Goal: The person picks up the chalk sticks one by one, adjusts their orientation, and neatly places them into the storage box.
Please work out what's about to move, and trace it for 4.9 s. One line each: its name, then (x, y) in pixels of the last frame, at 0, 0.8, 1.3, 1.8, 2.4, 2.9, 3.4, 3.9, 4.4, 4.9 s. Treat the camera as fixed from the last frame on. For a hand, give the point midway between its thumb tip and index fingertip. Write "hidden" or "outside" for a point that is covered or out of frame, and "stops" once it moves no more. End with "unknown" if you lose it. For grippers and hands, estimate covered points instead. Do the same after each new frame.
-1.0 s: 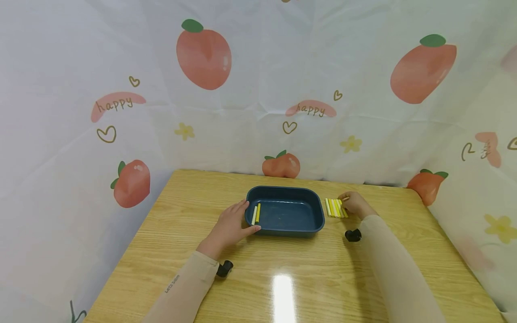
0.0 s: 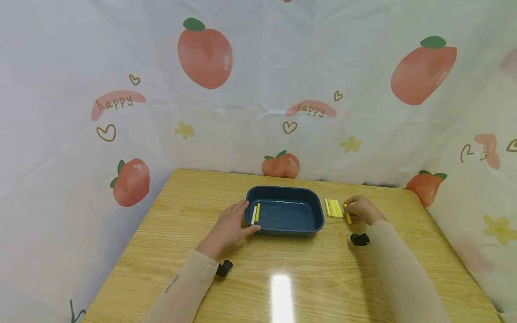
yellow chalk stick: (347, 214) (350, 207) (344, 197) (334, 190) (315, 186) (300, 187) (286, 190) (275, 197) (267, 205) (267, 209)
right hand: (344, 208) (347, 199) (339, 190) (330, 182) (311, 178) (296, 179) (282, 183) (271, 190) (263, 198) (263, 204)

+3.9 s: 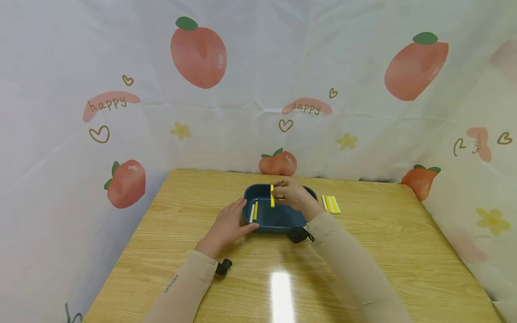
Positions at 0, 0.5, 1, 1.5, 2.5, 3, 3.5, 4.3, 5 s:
yellow chalk stick: (272, 196) (265, 203) (265, 208) (264, 209) (258, 211) stops
right hand: (269, 188) (261, 197) (261, 202) (260, 205) (264, 197) (264, 195) (267, 197) (289, 195) (316, 191)

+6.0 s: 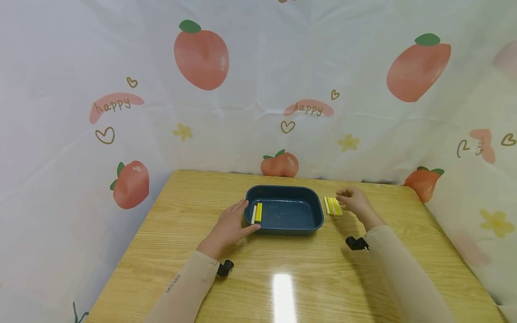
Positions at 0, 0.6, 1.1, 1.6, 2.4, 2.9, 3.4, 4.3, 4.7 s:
pale yellow chalk stick: (338, 206) (338, 206) (338, 206) (337, 207) (340, 209) (342, 207) (341, 201) (330, 192) (321, 188)
right hand: (335, 195) (337, 197) (336, 200) (335, 201) (337, 206) (339, 201) (338, 195) (326, 186) (317, 180)

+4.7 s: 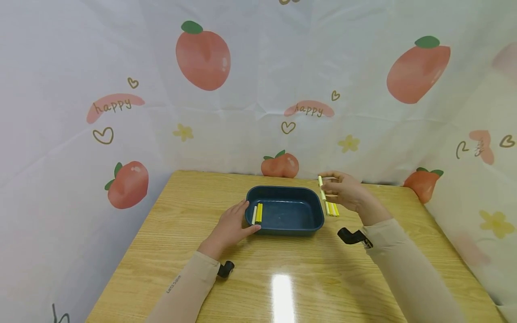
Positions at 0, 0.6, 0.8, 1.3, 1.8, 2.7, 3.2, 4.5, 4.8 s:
pale yellow chalk stick: (322, 188) (300, 188) (293, 189) (281, 194) (273, 201) (269, 210) (264, 212) stops
right hand: (317, 181) (297, 180) (290, 182) (278, 188) (271, 195) (265, 206) (264, 207) (269, 202) (271, 202)

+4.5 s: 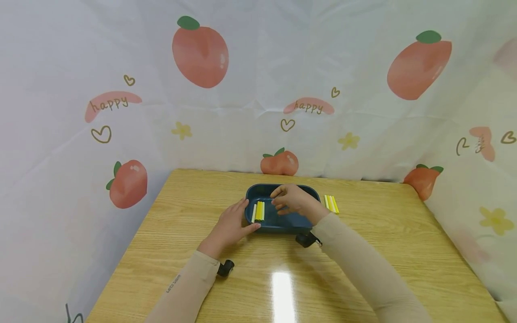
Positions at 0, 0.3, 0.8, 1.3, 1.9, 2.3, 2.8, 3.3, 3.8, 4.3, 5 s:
right hand: (269, 200) (271, 201) (284, 197) (300, 194) (318, 193) (326, 193) (333, 194) (335, 198) (333, 199) (334, 201) (337, 202)

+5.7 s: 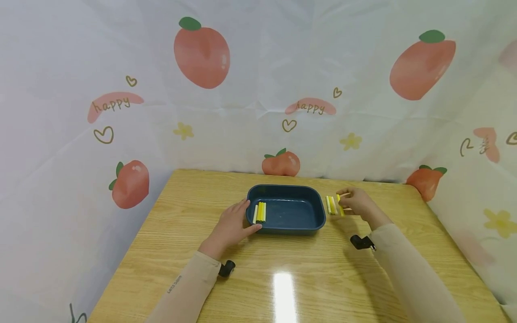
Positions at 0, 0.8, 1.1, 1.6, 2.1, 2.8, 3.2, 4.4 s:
yellow chalk stick: (340, 205) (332, 201) (326, 199) (309, 197) (292, 199) (280, 205) (276, 208) (269, 212)
right hand: (337, 198) (328, 194) (321, 192) (305, 189) (289, 192) (277, 198) (272, 202) (271, 204)

